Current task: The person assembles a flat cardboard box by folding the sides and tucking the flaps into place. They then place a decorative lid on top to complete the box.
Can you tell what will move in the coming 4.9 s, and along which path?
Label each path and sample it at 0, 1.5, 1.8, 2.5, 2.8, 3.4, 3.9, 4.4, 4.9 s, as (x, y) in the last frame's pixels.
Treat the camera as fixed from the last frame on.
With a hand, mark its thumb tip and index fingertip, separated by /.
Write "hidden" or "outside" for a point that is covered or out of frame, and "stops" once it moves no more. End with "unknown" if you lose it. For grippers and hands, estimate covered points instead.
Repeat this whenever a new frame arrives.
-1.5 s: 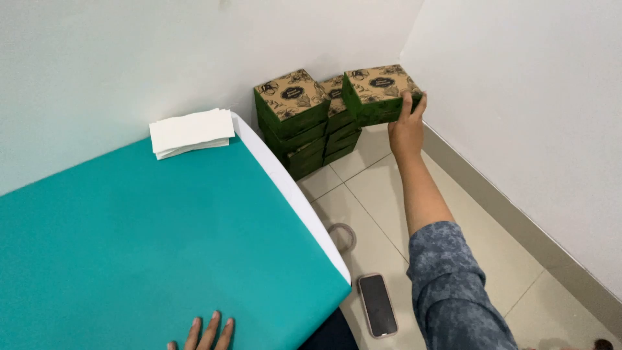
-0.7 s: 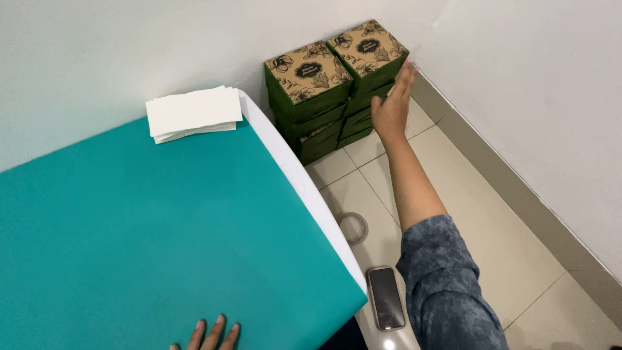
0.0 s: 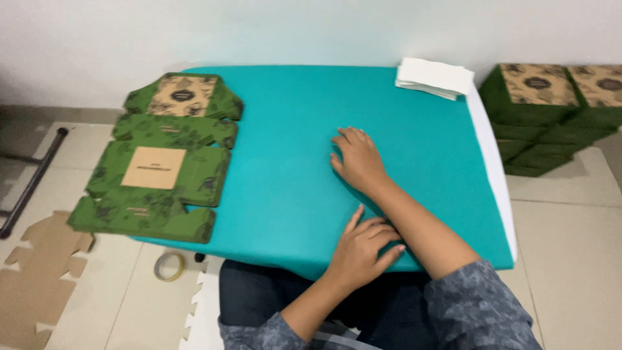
flat green cardboard box blank: (163, 156) (219, 136) (318, 142) (271, 100) (313, 143) (324, 143) (326, 129) (328, 121) (335, 124)
left hand: (400, 249)/(398, 235) (216, 204)/(228, 193) (304, 202)/(320, 194) (243, 174)/(236, 160) (301, 203)/(290, 190) (293, 235)/(294, 194) (298, 195)/(297, 180) (286, 163)/(287, 132) (305, 173)/(309, 163)
right hand: (333, 156)/(334, 139) (331, 155)/(327, 138) (374, 137)/(372, 123) (363, 130)/(362, 121) (382, 117)/(377, 119) (362, 168)/(375, 136) (347, 193)/(342, 186) (366, 160)/(370, 148) (360, 162)/(363, 151)

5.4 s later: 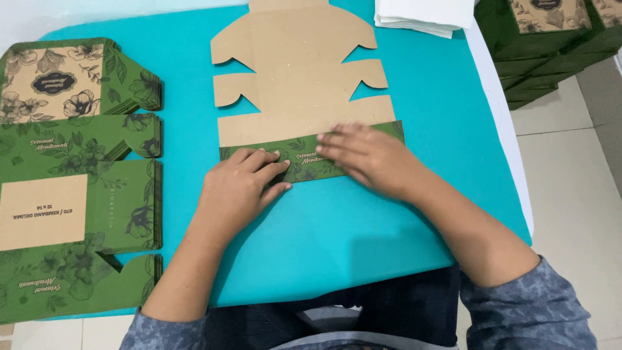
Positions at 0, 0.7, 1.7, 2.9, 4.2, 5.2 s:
flat green cardboard box blank: (303, 97) (302, 97) (303, 98) (314, 134) (311, 130) (313, 125)
left hand: (285, 182)/(284, 169) (280, 180)/(279, 152) (262, 154)/(250, 154) (255, 147)/(204, 97) (284, 181)/(280, 145) (256, 153)/(218, 115)
right hand: (333, 165)/(317, 151) (359, 176)/(359, 176) (389, 147)/(378, 138) (384, 126)/(390, 93) (364, 182)/(345, 180) (403, 113)/(406, 119)

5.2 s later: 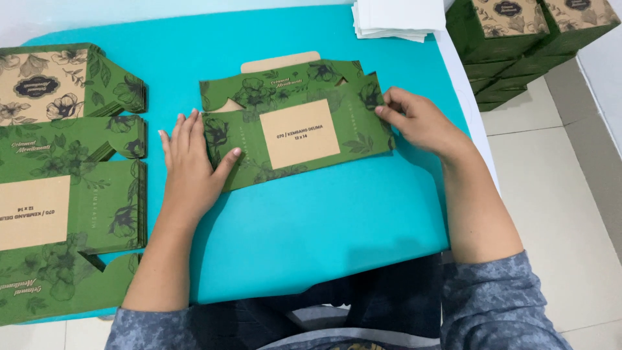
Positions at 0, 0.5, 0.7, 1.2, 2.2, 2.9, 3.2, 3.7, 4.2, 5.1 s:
flat green cardboard box blank: (295, 123) (309, 93) (309, 94) (295, 105) (292, 107) (293, 108) (291, 106) (293, 104) (385, 32) (310, 128)
left hand: (241, 151)/(202, 116) (240, 195)/(200, 101) (259, 176)/(219, 114) (238, 149)/(198, 103) (266, 165)/(236, 127) (272, 170)/(265, 135) (275, 171)/(264, 133) (272, 165)/(265, 133) (219, 135)/(176, 92) (200, 148)/(209, 146)
right hand: (381, 112)/(384, 117) (415, 66)/(412, 83) (409, 73)/(404, 84) (368, 128)/(365, 98) (360, 127)/(375, 88) (321, 190)/(309, 173) (359, 185)/(350, 168) (360, 90)/(372, 76) (458, 50)/(463, 56) (300, 196)/(298, 181)

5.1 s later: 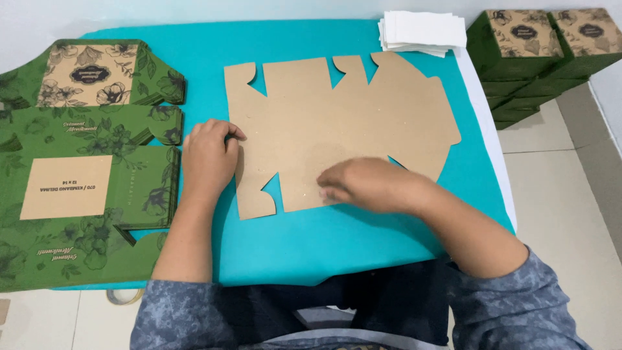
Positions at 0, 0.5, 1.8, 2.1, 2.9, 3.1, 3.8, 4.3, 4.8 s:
flat green cardboard box blank: (335, 129) (339, 129) (339, 128) (336, 126) (340, 116) (340, 115) (341, 114) (342, 117) (336, 115)
left hand: (229, 142)/(238, 141) (230, 199)/(230, 145) (244, 171)/(239, 146) (249, 177)/(249, 177) (275, 161)/(258, 170) (277, 163)/(258, 170) (284, 166)/(259, 168) (287, 169)/(272, 163) (344, 178)/(332, 152)
right hand: (323, 190)/(321, 178) (312, 153)/(318, 147) (283, 179)/(286, 175) (336, 138)/(343, 146) (346, 122)/(349, 140) (338, 132)/(348, 140) (341, 171)/(324, 162) (371, 160)/(358, 157) (375, 148)/(372, 146)

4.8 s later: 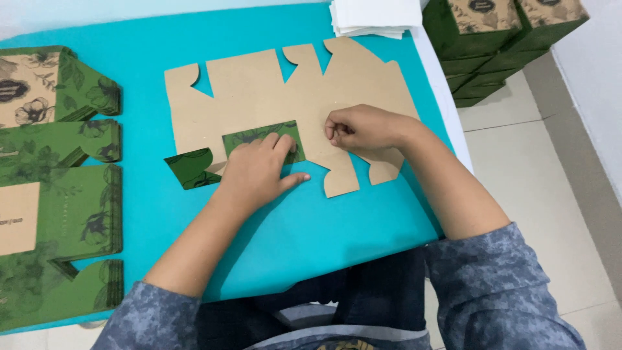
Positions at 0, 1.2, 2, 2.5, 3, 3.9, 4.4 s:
flat green cardboard box blank: (290, 112) (284, 109) (286, 109) (282, 110) (282, 109) (268, 135) (272, 136)
left hand: (305, 178)/(289, 151) (317, 152)/(285, 151) (363, 184)/(339, 151) (374, 186)/(352, 143) (370, 185)/(350, 144) (291, 215)/(260, 193) (239, 200)/(226, 169)
right hand: (334, 142)/(332, 141) (365, 165)/(342, 149) (410, 152)/(398, 136) (399, 124)/(406, 124) (377, 167)/(363, 143) (315, 267)/(294, 249) (275, 250)/(267, 228)

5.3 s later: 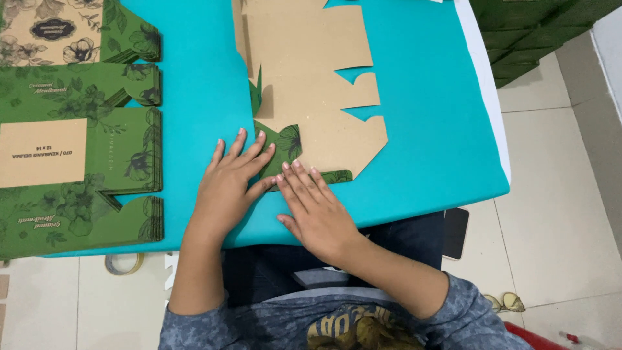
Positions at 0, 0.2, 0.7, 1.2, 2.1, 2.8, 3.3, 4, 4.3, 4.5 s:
flat green cardboard box blank: (306, 89) (307, 91) (305, 92) (311, 81) (343, 135) (345, 103) (341, 95) stops
left hand: (276, 179)/(276, 147) (274, 179)/(274, 149) (270, 176)/(273, 148) (340, 217)/(322, 175) (255, 214)/(254, 204) (266, 133)/(259, 102) (251, 171)/(243, 120) (241, 138)/(241, 116) stops
right hand: (279, 211)/(276, 176) (277, 228)/(282, 178) (314, 222)/(324, 175) (326, 222)/(325, 178) (322, 175)/(324, 130) (309, 117)/(340, 86) (306, 147)/(301, 119) (289, 127)/(295, 108) (269, 159)/(251, 142) (271, 174)/(261, 142)

